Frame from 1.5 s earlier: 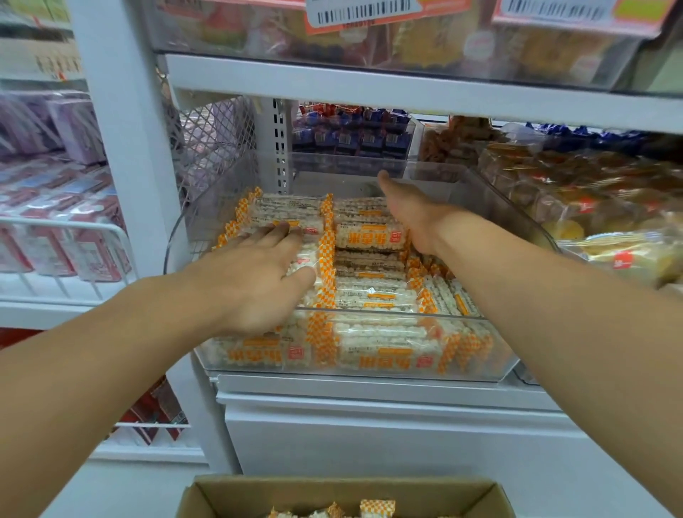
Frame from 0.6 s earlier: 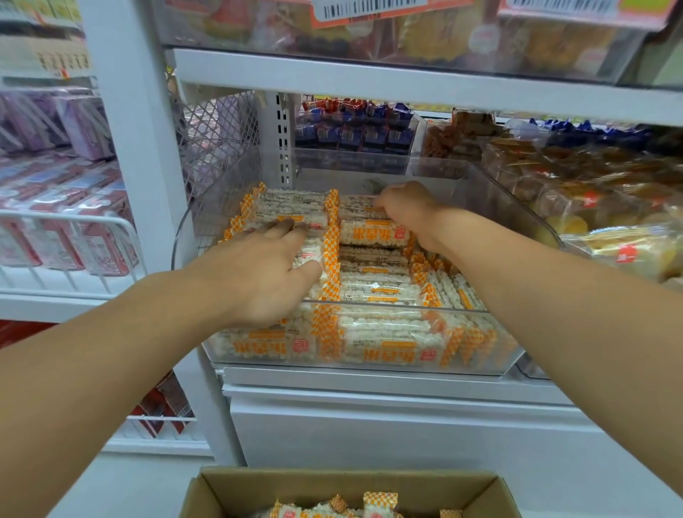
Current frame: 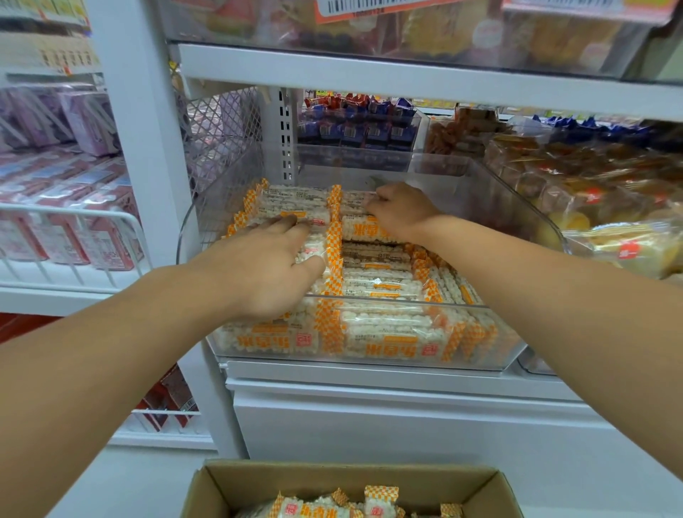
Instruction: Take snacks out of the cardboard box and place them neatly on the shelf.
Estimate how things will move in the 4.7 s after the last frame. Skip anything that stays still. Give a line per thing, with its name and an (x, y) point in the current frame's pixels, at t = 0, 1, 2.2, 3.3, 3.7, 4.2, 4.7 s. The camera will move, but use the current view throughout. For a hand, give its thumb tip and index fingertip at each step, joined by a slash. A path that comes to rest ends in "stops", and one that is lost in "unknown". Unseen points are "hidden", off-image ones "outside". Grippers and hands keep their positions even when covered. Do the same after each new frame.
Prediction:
left hand: (323, 250)/(309, 212) outside outside outside outside outside outside
right hand: (370, 196)/(375, 212) outside outside outside outside outside outside

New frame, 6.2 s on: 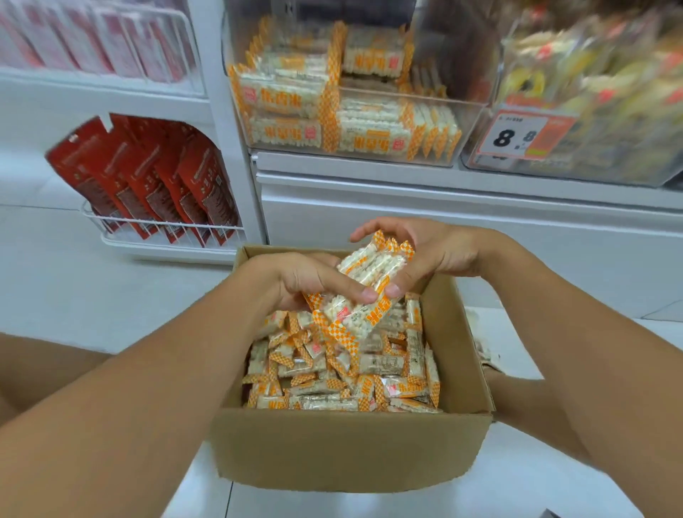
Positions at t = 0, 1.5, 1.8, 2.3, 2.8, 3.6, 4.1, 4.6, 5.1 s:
bunch of orange-white snack bars: (361, 288) (363, 76) (360, 70) (359, 65) (380, 51) stops
bunch of orange-white snack bars: hidden hidden hidden hidden hidden (322, 326) (329, 322) (346, 321) (348, 322)
left hand: (376, 310)/(377, 297) (333, 62)/(324, 36) (331, 58)/(323, 36) (332, 48)/(323, 37) (364, 142)/(332, 148) (283, 342)/(278, 286) (322, 301)/(300, 311) (335, 307)/(314, 302) (365, 318)/(327, 302)
right hand: (392, 300)/(355, 245) (356, 85)/(373, 40) (354, 74)/(369, 38) (348, 70)/(364, 23) (361, 180)/(390, 195) (364, 356)/(354, 311) (357, 358)/(372, 340) (357, 303)/(369, 311) (354, 271)/(359, 295)

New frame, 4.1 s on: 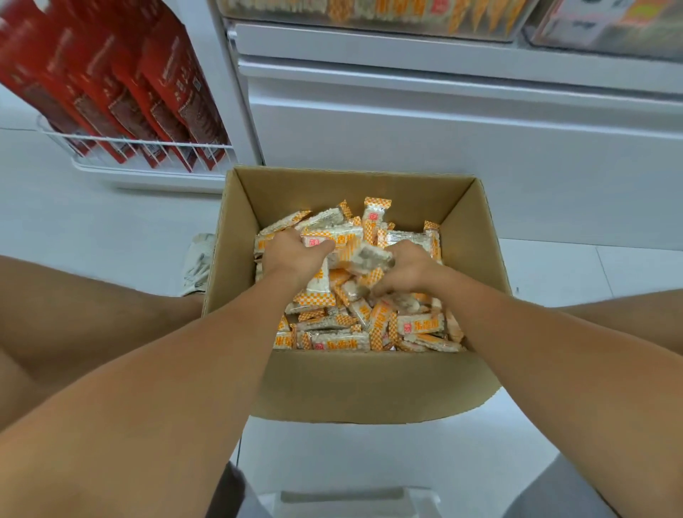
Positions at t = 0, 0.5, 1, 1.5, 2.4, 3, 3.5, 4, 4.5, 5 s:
bunch of orange-white snack bars: (339, 262) (357, 261) (361, 262) (339, 262) outside outside outside outside outside outside
single orange-white snack bar: hidden hidden hidden hidden hidden hidden hidden hidden (404, 229) (391, 263)
left hand: (330, 238)/(305, 249) (346, 245)/(322, 240) (381, 258)/(336, 239) (344, 213)/(319, 236) outside outside outside outside outside/(397, 1) (340, 286)/(325, 245)
right hand: (371, 300)/(387, 281) (372, 240)/(384, 250) (368, 202)/(373, 231) (337, 284)/(338, 251) outside outside outside outside outside (366, 274)/(417, 265)

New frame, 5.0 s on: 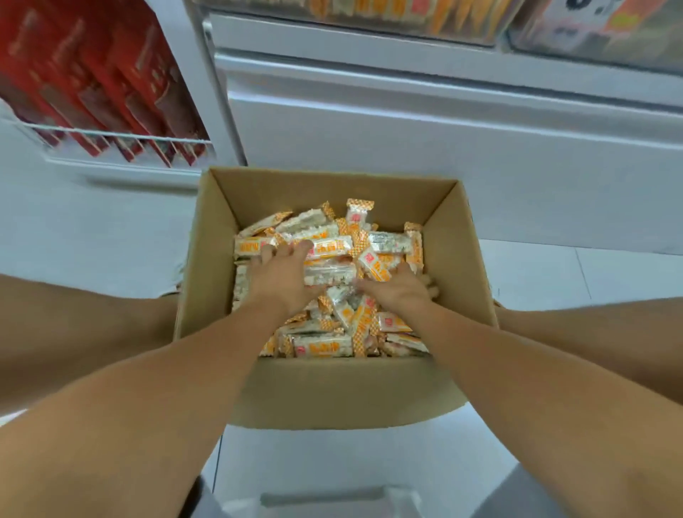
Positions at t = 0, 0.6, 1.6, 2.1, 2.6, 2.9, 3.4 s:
single orange-white snack bar: (374, 265) (372, 259) outside outside outside outside outside
small bunch of orange-white snack bars: (309, 273) (326, 270) (318, 53) outside outside outside outside
left hand: (322, 287)/(308, 246) (345, 258)/(347, 264) unknown
right hand: (348, 275)/(400, 266) (376, 253)/(369, 250) outside outside outside outside outside

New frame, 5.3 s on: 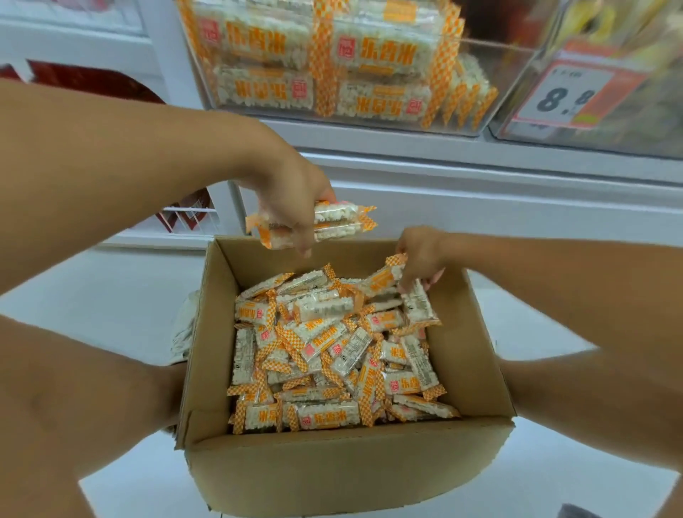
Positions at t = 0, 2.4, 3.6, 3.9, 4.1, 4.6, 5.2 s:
small bunch of orange-white snack bars: (318, 222) outside (443, 4) (441, 2) outside outside hidden
pair of orange-white snack bars: (400, 288) outside (458, 3) (455, 2) outside outside hidden
left hand: (314, 258)/(327, 235) outside outside outside outside outside (292, 412)/(268, 383)
right hand: (398, 296)/(404, 271) outside outside (455, 29)/outside (458, 13)/outside outside (391, 406)/(376, 339)

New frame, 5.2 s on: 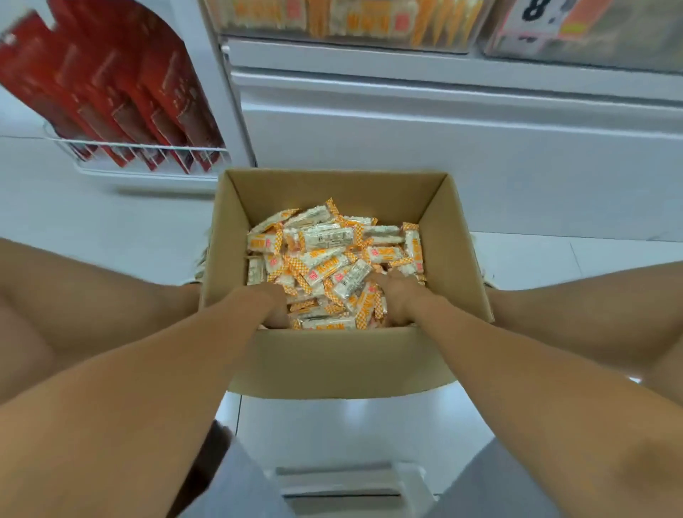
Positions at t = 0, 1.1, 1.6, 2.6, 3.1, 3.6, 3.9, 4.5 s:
bunch of four orange-white snack bars: hidden (356, 256) outside outside outside outside outside outside
left hand: (296, 326)/(275, 306) (350, 262)/(351, 263) outside outside outside outside outside outside
right hand: (385, 328)/(374, 272) (366, 246)/(375, 248) outside outside outside outside outside outside

